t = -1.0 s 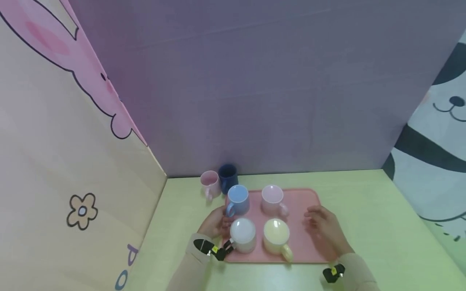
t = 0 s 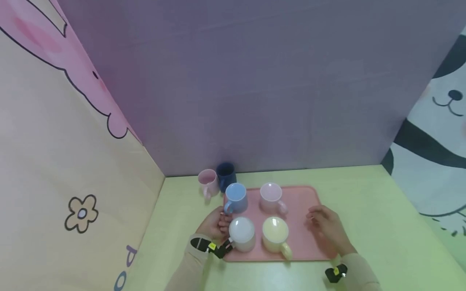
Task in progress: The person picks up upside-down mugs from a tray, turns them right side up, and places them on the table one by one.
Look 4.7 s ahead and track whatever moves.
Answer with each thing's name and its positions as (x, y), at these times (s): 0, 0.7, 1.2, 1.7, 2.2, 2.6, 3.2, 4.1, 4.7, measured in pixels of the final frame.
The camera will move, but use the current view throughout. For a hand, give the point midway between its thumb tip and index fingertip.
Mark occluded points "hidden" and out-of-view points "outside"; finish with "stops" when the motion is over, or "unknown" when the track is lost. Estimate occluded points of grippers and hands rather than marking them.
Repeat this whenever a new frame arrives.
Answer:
light blue mug: (236, 198) (243, 201) (242, 198) (234, 186) (244, 193) (251, 198) (253, 196) (258, 193) (264, 189)
left hand: (230, 211) (232, 203) (230, 196) (235, 190) (241, 195) (244, 199) (248, 197) (253, 200) (259, 202)
right hand: (312, 211) (313, 211) (312, 209) (309, 205) (306, 201) (299, 197) (294, 196) (286, 196) (281, 195)

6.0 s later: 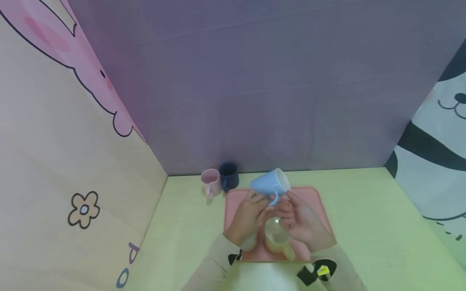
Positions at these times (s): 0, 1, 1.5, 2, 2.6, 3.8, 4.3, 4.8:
light blue mug: (271, 185) (272, 184) (300, 169) (326, 160) (318, 166) (313, 171) stops
left hand: (276, 204) (276, 210) (258, 204) (243, 212) (238, 223) (236, 229) (233, 232) (223, 238)
right hand: (287, 195) (282, 199) (306, 184) (331, 171) (322, 172) (320, 176) (323, 177) (324, 177)

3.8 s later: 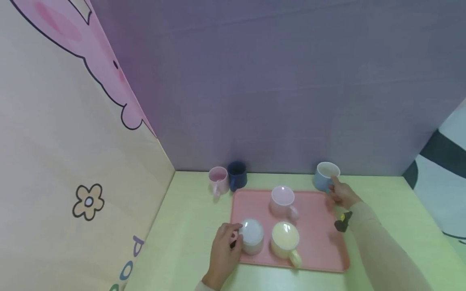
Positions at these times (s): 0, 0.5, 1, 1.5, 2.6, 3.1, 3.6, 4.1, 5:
white mug with black rim and handle: (251, 236) (251, 236) (251, 236) (251, 236) (248, 238) (248, 238) (238, 227) (231, 217) (235, 200)
left hand: (243, 231) (240, 234) (229, 239) (234, 250) (227, 240) (224, 235) (224, 233) (235, 230) (239, 226)
right hand: (332, 181) (335, 183) (337, 183) (342, 181) (340, 198) (340, 204) (338, 210) (336, 211) (327, 209)

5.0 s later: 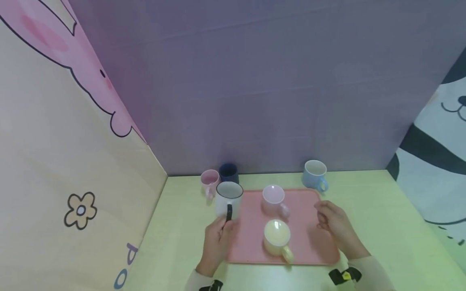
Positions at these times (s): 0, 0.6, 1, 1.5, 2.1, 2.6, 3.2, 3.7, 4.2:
white mug with black rim and handle: (229, 200) (235, 190) (239, 186) (249, 184) (257, 182) (258, 181) (265, 179) (269, 178) (273, 179)
left hand: (233, 226) (241, 216) (246, 207) (256, 206) (261, 207) (261, 206) (267, 203) (271, 202) (278, 205)
right hand: (316, 204) (304, 200) (296, 201) (288, 202) (278, 198) (279, 200) (282, 197) (285, 195) (286, 195)

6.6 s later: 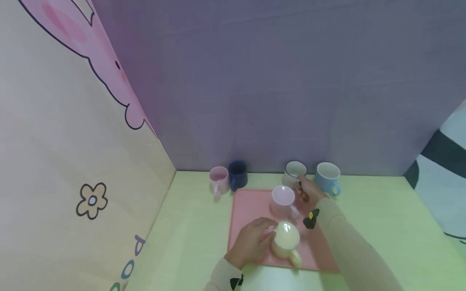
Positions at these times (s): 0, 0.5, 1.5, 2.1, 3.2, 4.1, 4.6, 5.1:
pale yellow mug: (285, 239) (285, 239) (285, 239) (285, 238) (274, 236) (265, 234) (262, 238) (265, 225)
left hand: (277, 228) (283, 231) (301, 260) (296, 259) (286, 245) (263, 233) (259, 236) (257, 230)
right hand: (299, 182) (301, 185) (324, 195) (324, 199) (322, 204) (319, 208) stops

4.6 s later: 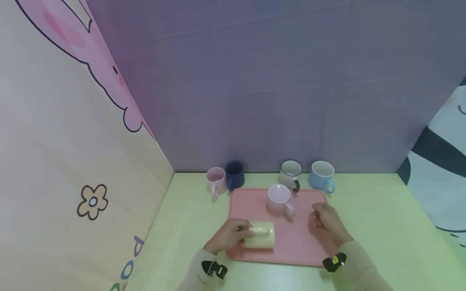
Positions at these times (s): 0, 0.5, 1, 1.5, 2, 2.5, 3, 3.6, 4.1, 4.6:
pale yellow mug: (258, 235) (261, 222) (257, 209) (255, 194) (262, 187) (259, 182) (259, 181) (259, 183) (257, 182) (257, 177)
left hand: (255, 234) (253, 228) (250, 220) (252, 209) (262, 205) (265, 203) (263, 204) (262, 205) (260, 203) (253, 212)
right hand: (313, 207) (313, 208) (312, 207) (302, 197) (279, 194) (279, 191) (271, 191) (266, 193) (263, 191) (259, 186)

